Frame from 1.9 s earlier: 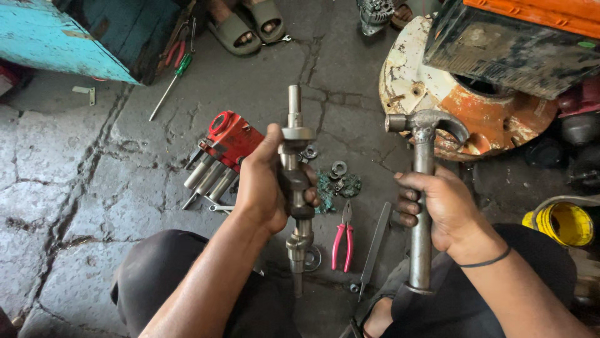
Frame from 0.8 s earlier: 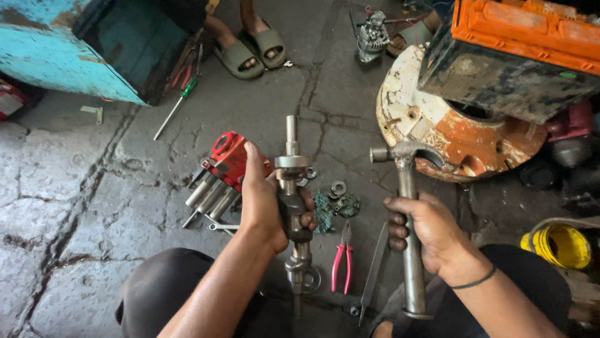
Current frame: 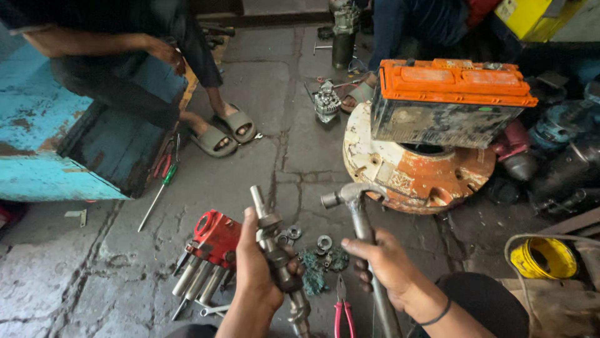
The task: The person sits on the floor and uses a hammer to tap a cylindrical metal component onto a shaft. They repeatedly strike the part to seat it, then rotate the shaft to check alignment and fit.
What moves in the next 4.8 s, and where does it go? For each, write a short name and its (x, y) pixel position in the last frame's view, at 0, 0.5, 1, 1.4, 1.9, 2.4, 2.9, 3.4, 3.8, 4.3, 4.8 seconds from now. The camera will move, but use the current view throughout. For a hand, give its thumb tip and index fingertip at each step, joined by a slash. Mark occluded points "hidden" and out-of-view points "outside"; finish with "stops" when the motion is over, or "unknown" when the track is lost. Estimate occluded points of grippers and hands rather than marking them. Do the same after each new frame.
steel crankshaft with bearing: (282, 268) (283, 259) (281, 249) (271, 251) (247, 256) (252, 260) (258, 265) (246, 277) (250, 271) (240, 250) (250, 254)
metal claw hammer: (368, 252) (409, 233) (381, 247) (362, 262) (374, 240) (389, 227) (406, 230) (352, 239) (391, 215) (377, 228) (382, 239)
left hand: (246, 211)/(279, 222) (242, 200)/(273, 217) (283, 203)/(281, 216) (249, 212)/(272, 236) (220, 220)/(259, 231) (223, 228)/(269, 229) (264, 241)/(276, 239) (283, 259)/(268, 244) (278, 258)/(264, 237) (214, 218)/(254, 225) (239, 214)/(255, 222)
right hand: (347, 243)/(359, 248) (412, 212)/(403, 226) (372, 229)/(373, 242) (340, 271)/(341, 264) (358, 239)/(364, 237) (365, 225)/(373, 232) (380, 214)/(389, 235) (334, 240)/(350, 239) (357, 218)/(365, 234) (356, 228)/(368, 229) (349, 241)/(358, 243)

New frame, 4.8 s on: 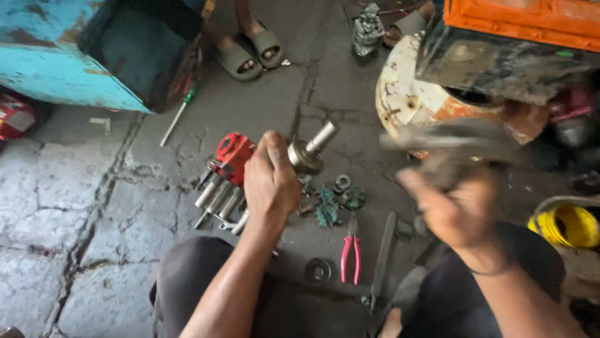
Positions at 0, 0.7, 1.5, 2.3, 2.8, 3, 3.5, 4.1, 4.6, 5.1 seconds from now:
steel crankshaft with bearing: (281, 180) (299, 190) (321, 154) (289, 161) (288, 161) (287, 160) stops
metal claw hammer: (442, 174) (401, 181) (437, 177) (409, 171) (413, 176) (414, 179) (406, 177) (400, 183) stops
left hand: (273, 134)/(286, 149) (338, 163)/(316, 150) (206, 102)/(185, 116) (214, 131)/(230, 151) (212, 129)/(228, 150) (210, 130)/(226, 152) (209, 129)/(226, 152) (204, 130)/(220, 151) stops
right hand: (399, 174)/(410, 177) (373, 175)/(364, 167) (422, 154)/(415, 150) (405, 149)/(401, 143) (407, 148)/(397, 156) (403, 154)/(392, 158) (399, 156)/(382, 139) (388, 159)/(387, 175) (385, 160)/(385, 166) (395, 154)/(387, 153)

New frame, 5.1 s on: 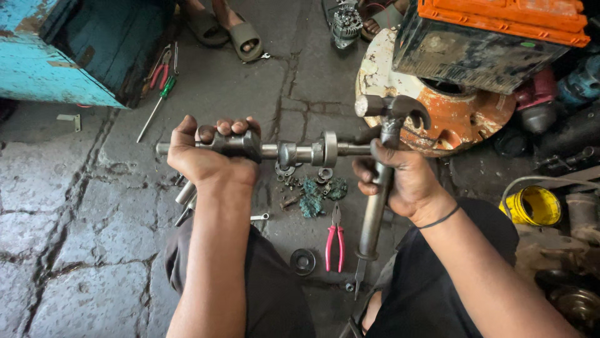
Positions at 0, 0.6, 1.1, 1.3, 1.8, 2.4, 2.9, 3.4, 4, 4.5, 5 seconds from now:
steel crankshaft with bearing: (266, 150) (259, 156) (305, 171) (308, 173) (309, 174) (312, 175) (261, 160) (258, 159) (259, 157) (273, 157) (268, 156)
metal claw hammer: (383, 169) (378, 182) (375, 186) (378, 186) (379, 188) (377, 189) (384, 183) (376, 181) (379, 190) (370, 181) (370, 181)
left hand: (185, 117)/(202, 142) (254, 95)/(249, 127) (354, 138)/(335, 163) (350, 138)/(338, 163) (343, 145)/(343, 160) (347, 154)/(341, 143) (211, 107)/(227, 128) (176, 113)/(195, 135) (177, 113)/(199, 131) (245, 116)/(253, 133) (235, 127)/(243, 134)
right hand: (377, 142)/(369, 142) (377, 158)/(362, 168) (374, 161)/(362, 177) (373, 164)/(357, 180) (374, 167)/(349, 174) (375, 161)/(360, 179) (374, 153)/(368, 160) (368, 169)/(362, 153) (369, 172)/(354, 165) (358, 162)/(350, 158) (351, 175)/(349, 170)

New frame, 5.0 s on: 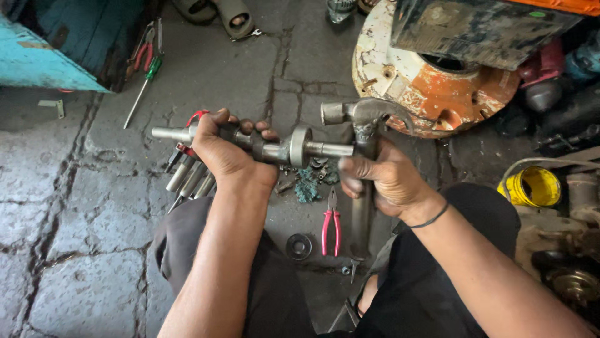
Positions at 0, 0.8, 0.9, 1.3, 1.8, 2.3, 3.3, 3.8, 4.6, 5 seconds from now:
right hand: (344, 161)/(342, 156) (351, 154)/(339, 158) (353, 154)/(345, 151) (354, 151)/(344, 158) (351, 147)/(342, 155) (353, 146)/(330, 140) (352, 142)/(353, 149) (349, 146)/(346, 153) stops

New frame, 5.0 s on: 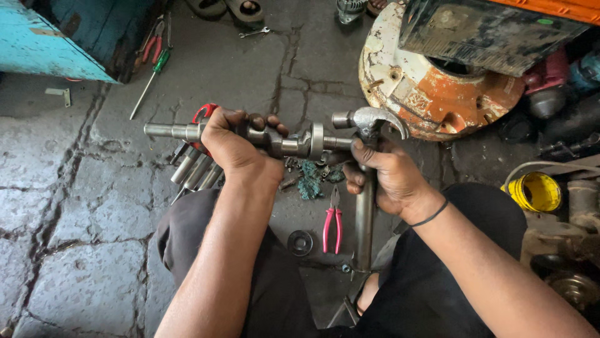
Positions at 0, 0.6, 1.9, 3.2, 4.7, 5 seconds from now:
steel crankshaft with bearing: (258, 137) (258, 137) (258, 136) (235, 120) (239, 132) (232, 124)
metal claw hammer: (367, 176) (367, 173) (368, 173) (350, 186) (331, 195) (356, 174)
left hand: (235, 110)/(240, 118) (236, 111)/(240, 119) (236, 109)/(240, 117) (274, 105)/(262, 112) (264, 119)/(260, 120) (255, 123)/(253, 124)
right hand: (355, 142)/(353, 149) (358, 140)/(358, 148) (358, 143)/(357, 141) (333, 195)/(350, 179) (326, 202)/(343, 198) (335, 196)/(348, 172)

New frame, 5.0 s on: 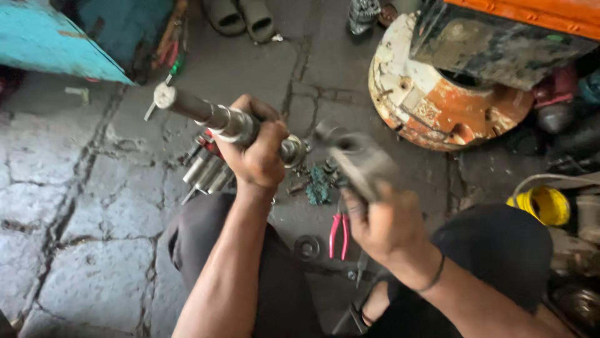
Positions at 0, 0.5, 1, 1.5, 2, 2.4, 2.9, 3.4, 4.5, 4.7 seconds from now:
steel crankshaft with bearing: (251, 130) (267, 137) (243, 137) (263, 126) (250, 125) (248, 116) (253, 122) (255, 105) (267, 86) (272, 91)
metal claw hammer: (370, 183) (347, 194) (380, 201) (363, 192) (371, 208) (349, 194) (343, 202) (375, 181) (487, 146) (350, 194)
left hand: (275, 129)/(272, 130) (291, 136)/(282, 136) (241, 131)/(253, 136) (261, 82)/(267, 109) (250, 82)/(249, 106) (248, 85)/(253, 104) (245, 87)/(252, 108) (261, 71)/(263, 91) (274, 55)/(280, 75) (280, 54)/(286, 73)
right hand: (348, 204)/(362, 181) (332, 207)/(353, 185) (369, 180)/(366, 174) (338, 194)/(345, 185) (350, 193)/(349, 190) (337, 201)/(339, 178) (336, 210)/(351, 198) (356, 174)/(355, 159) (444, 162)/(434, 149) (341, 189)/(358, 180)

